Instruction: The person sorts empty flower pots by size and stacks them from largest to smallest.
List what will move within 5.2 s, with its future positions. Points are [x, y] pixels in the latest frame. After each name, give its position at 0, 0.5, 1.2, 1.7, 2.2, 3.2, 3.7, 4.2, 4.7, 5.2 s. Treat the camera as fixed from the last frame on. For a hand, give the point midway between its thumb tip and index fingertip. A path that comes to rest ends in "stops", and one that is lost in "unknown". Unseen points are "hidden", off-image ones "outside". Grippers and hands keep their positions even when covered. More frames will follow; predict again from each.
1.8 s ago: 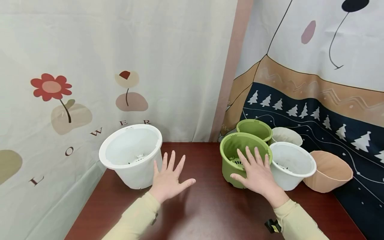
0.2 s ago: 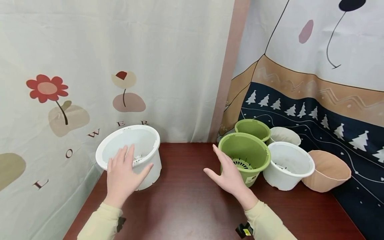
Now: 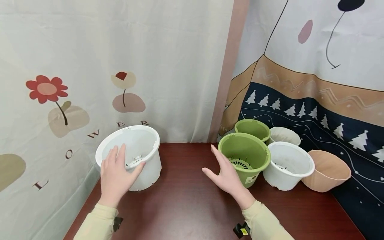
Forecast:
large white flower pot: [130, 157] [130, 157] [130, 157] [130, 157] [130, 157] [133, 157] [139, 159] [147, 162] [157, 166] [171, 167]
left hand: [128, 155] [107, 151] [97, 149] [96, 152] [94, 154] [95, 156] [102, 153] [111, 154] [122, 157] [138, 158]
right hand: [202, 157] [196, 156] [187, 154] [180, 152] [176, 149] [170, 145] [168, 145] [171, 144] [180, 151] [194, 154]

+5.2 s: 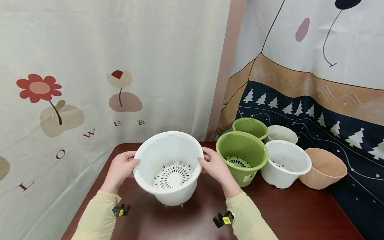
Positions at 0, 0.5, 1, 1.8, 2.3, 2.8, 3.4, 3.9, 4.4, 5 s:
large white flower pot: [169, 167] [180, 169] [186, 170] stops
left hand: [135, 158] [146, 157] [152, 157] stops
right hand: [192, 153] [202, 154] [208, 155] [218, 154] [232, 151] [246, 148] [256, 141] [256, 136] [253, 137] [253, 139]

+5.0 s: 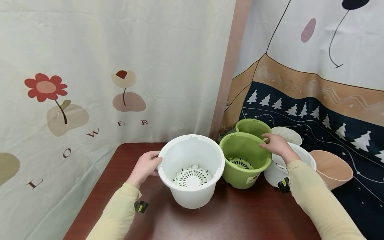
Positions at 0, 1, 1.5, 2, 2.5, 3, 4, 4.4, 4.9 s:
large green flower pot: [245, 160] [245, 160] [244, 160] [245, 161] [250, 153] [255, 145] [259, 127] [253, 123] [243, 121]
right hand: [256, 140] [256, 143] [255, 144] [257, 145] [264, 139] [271, 133] [279, 119] [275, 115] [265, 112]

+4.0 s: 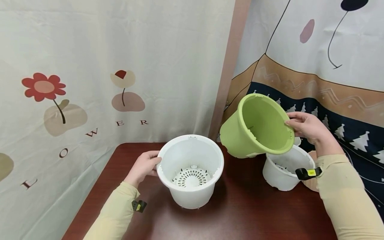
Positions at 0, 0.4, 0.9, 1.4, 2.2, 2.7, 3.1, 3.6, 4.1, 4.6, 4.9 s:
large green flower pot: [259, 127] [253, 123] [243, 121] [229, 123] [207, 137] [198, 146] [196, 150] [194, 154] [191, 157] [190, 160] [189, 160]
right hand: [278, 119] [274, 116] [265, 112] [249, 112] [225, 120] [215, 128] [211, 132] [209, 135] [206, 138] [203, 141] [203, 141]

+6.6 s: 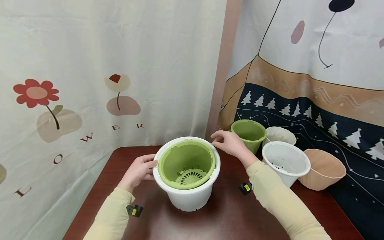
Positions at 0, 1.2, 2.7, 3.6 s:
right hand: [207, 141] [232, 148] [284, 147] [289, 149]

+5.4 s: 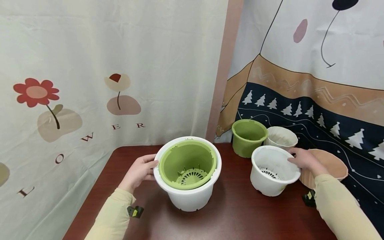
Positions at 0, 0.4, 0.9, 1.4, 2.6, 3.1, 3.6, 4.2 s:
medium white flower pot: [274, 171] [271, 169] [266, 165] [262, 159] [254, 145] [253, 135] [245, 131] [228, 128]
right hand: [285, 158] [282, 158] [278, 156] [273, 151] [267, 138] [266, 127] [258, 121] [242, 118]

